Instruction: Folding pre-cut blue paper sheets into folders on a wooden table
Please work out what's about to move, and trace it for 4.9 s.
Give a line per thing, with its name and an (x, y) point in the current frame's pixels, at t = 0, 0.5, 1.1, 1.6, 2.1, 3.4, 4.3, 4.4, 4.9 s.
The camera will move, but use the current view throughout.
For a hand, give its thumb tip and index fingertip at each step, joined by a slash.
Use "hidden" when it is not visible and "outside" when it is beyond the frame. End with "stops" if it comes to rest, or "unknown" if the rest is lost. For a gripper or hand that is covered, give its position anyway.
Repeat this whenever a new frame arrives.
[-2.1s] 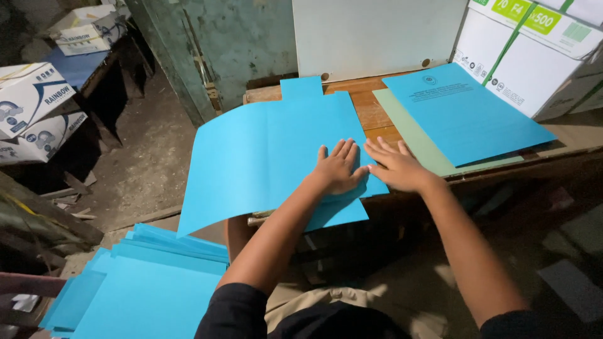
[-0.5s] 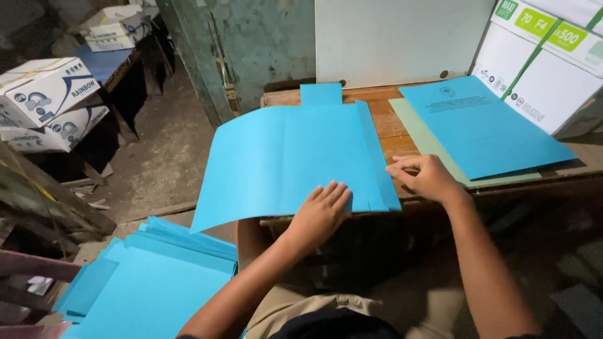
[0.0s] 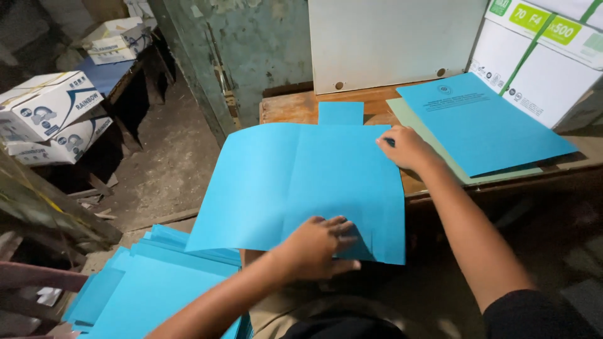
blue paper folder: (300, 188) (306, 186) (303, 189) (301, 190) (298, 188) (306, 179) (315, 160) (314, 160) (332, 153)
left hand: (358, 268)/(355, 238) (342, 138)/(321, 120) (338, 134)/(338, 130) (337, 139)/(337, 131) (342, 135)/(339, 125) (342, 170)/(329, 152) (260, 155)/(228, 165) (254, 158)/(222, 172) (261, 82)/(276, 82)
right hand: (379, 140)/(380, 149) (378, 143)/(382, 141) (378, 147)/(383, 142) (340, 141)/(351, 126) (342, 144)/(344, 127) (370, 146)/(372, 136) (364, 160)/(372, 144) stops

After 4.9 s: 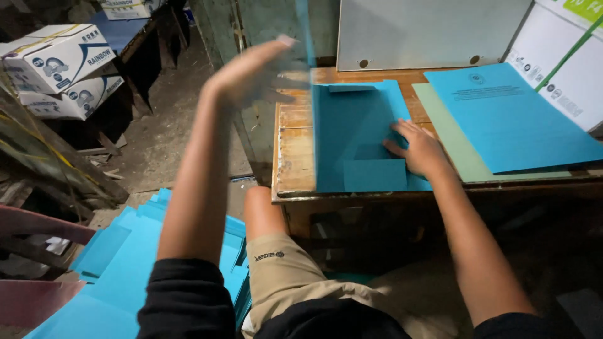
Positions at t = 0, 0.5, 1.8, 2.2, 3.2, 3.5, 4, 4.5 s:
blue paper folder: (351, 132) (374, 135) (370, 137) (366, 138) (371, 136) (373, 134) (383, 133) (391, 131)
left hand: (288, 45)/(302, 48) (369, 155)/(362, 134) (356, 146)/(324, 124) (356, 235)/(336, 181) (354, 162)/(326, 131) (362, 180)/(341, 153) (357, 141)/(340, 119) (366, 200)/(360, 162)
right hand: (383, 141)/(391, 124) (420, 111)/(423, 105) (386, 147)/(394, 128) (382, 146)/(393, 128) (385, 147)/(394, 128) (383, 144)/(394, 126) (388, 145)/(400, 126) (386, 143)/(399, 126)

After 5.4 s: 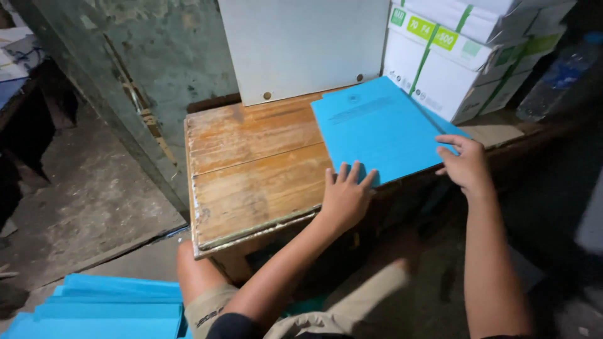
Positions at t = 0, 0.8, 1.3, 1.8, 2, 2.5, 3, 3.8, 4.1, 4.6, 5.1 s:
blue paper folder: (108, 323) (108, 323) (108, 323) outside outside outside (35, 234) (209, 185) (211, 183) (227, 164) (222, 164)
left hand: (374, 192)/(375, 171) (250, 206)/(238, 183) outside outside outside (175, 324)/(121, 323) (224, 256)/(199, 209) (323, 208)/(308, 177) (325, 209)/(309, 177) (303, 193)/(305, 173) (284, 230)/(289, 205)
right hand: (441, 148)/(437, 136) (261, 188)/(261, 173) (134, 324)/(141, 301) (149, 319)/(151, 311) (145, 317)/(147, 312) (118, 303)/(118, 298) (231, 184)/(230, 176) (313, 156)/(315, 143) (333, 137)/(324, 137) (330, 145)/(328, 137) (322, 153)/(322, 140)

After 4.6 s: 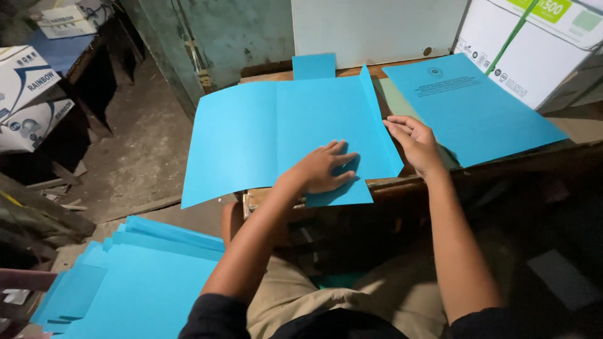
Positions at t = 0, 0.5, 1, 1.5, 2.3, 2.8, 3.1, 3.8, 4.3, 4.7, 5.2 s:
blue paper folder: (287, 135) (287, 134) (276, 137) (268, 138) (271, 138) (275, 135) (275, 134) (260, 142) (256, 142) (260, 141) (261, 140)
left hand: (354, 173)/(357, 153) (332, 207)/(340, 183) (324, 173)/(321, 166) (327, 221)/(326, 174) (337, 223)/(333, 172) (311, 219)/(312, 175) (318, 217)/(311, 176) (385, 217)/(361, 164) (380, 244)/(353, 187) (389, 219)/(358, 176) (391, 246)/(357, 192)
right hand: (390, 126)/(388, 117) (380, 134)/(381, 120) (373, 141)/(376, 123) (303, 205)/(310, 164) (337, 207)/(349, 172) (299, 221)/(305, 172) (343, 202)/(353, 170) (350, 211)/(341, 183) (360, 167)/(350, 153) (357, 145)/(350, 136) (358, 143)/(348, 136)

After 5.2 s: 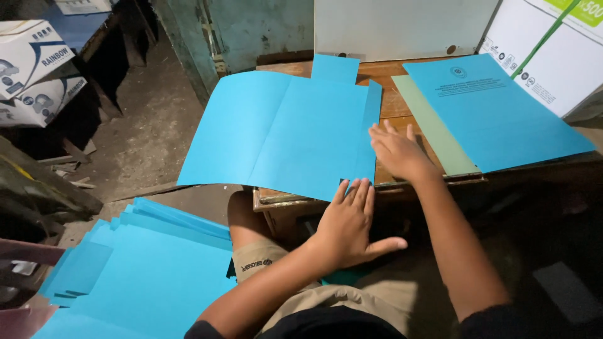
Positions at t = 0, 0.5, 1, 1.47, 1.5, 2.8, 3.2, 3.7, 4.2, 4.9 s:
blue paper folder: (283, 130) (282, 129) (281, 129) (281, 130) (282, 130) (283, 142) stops
left hand: (405, 248)/(371, 190) (412, 192)/(376, 155) (410, 228)/(372, 182) (395, 162)/(377, 136) (395, 164)/(377, 135) (324, 218)/(300, 185) (312, 221)/(292, 186) (358, 214)/(345, 172) (372, 179)/(365, 121) (379, 176)/(371, 116)
right hand: (375, 139)/(364, 131) (378, 152)/(367, 140) (370, 114)/(369, 103) (372, 121)/(368, 115) (372, 121)/(368, 111) (364, 156)/(376, 154) (363, 174)/(371, 157) (379, 160)/(382, 154) (387, 116)/(373, 138) (369, 147)/(379, 139)

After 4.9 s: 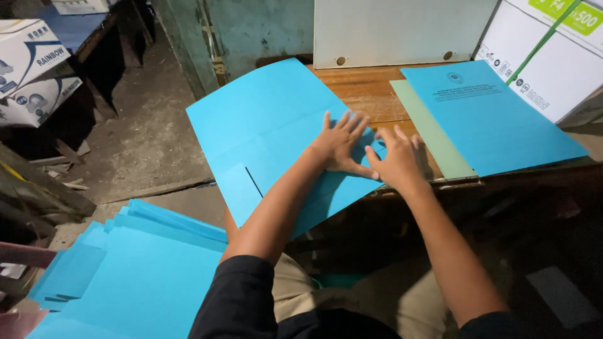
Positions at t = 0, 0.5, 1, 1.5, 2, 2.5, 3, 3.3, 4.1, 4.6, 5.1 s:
blue paper folder: (283, 141) (283, 141) (285, 141) (284, 145) (302, 151) (295, 142) (331, 170) (359, 174) (362, 176) stops
left hand: (377, 177)/(369, 119) (378, 177)/(377, 124) (378, 176)/(377, 122) (355, 171)/(336, 134) (240, 139)/(207, 128) (227, 147)/(181, 121) (290, 234)/(294, 193) (334, 243)/(334, 204) (320, 209)/(299, 173) (350, 152)/(330, 126) (322, 205)/(301, 159)
right hand: (367, 149)/(377, 141) (363, 149)/(374, 138) (364, 149)/(372, 140) (363, 150)/(365, 139) (388, 149)/(384, 139) (377, 133)/(372, 125) (453, 103)/(443, 96) (345, 133)/(339, 122) (336, 116)/(345, 98) stops

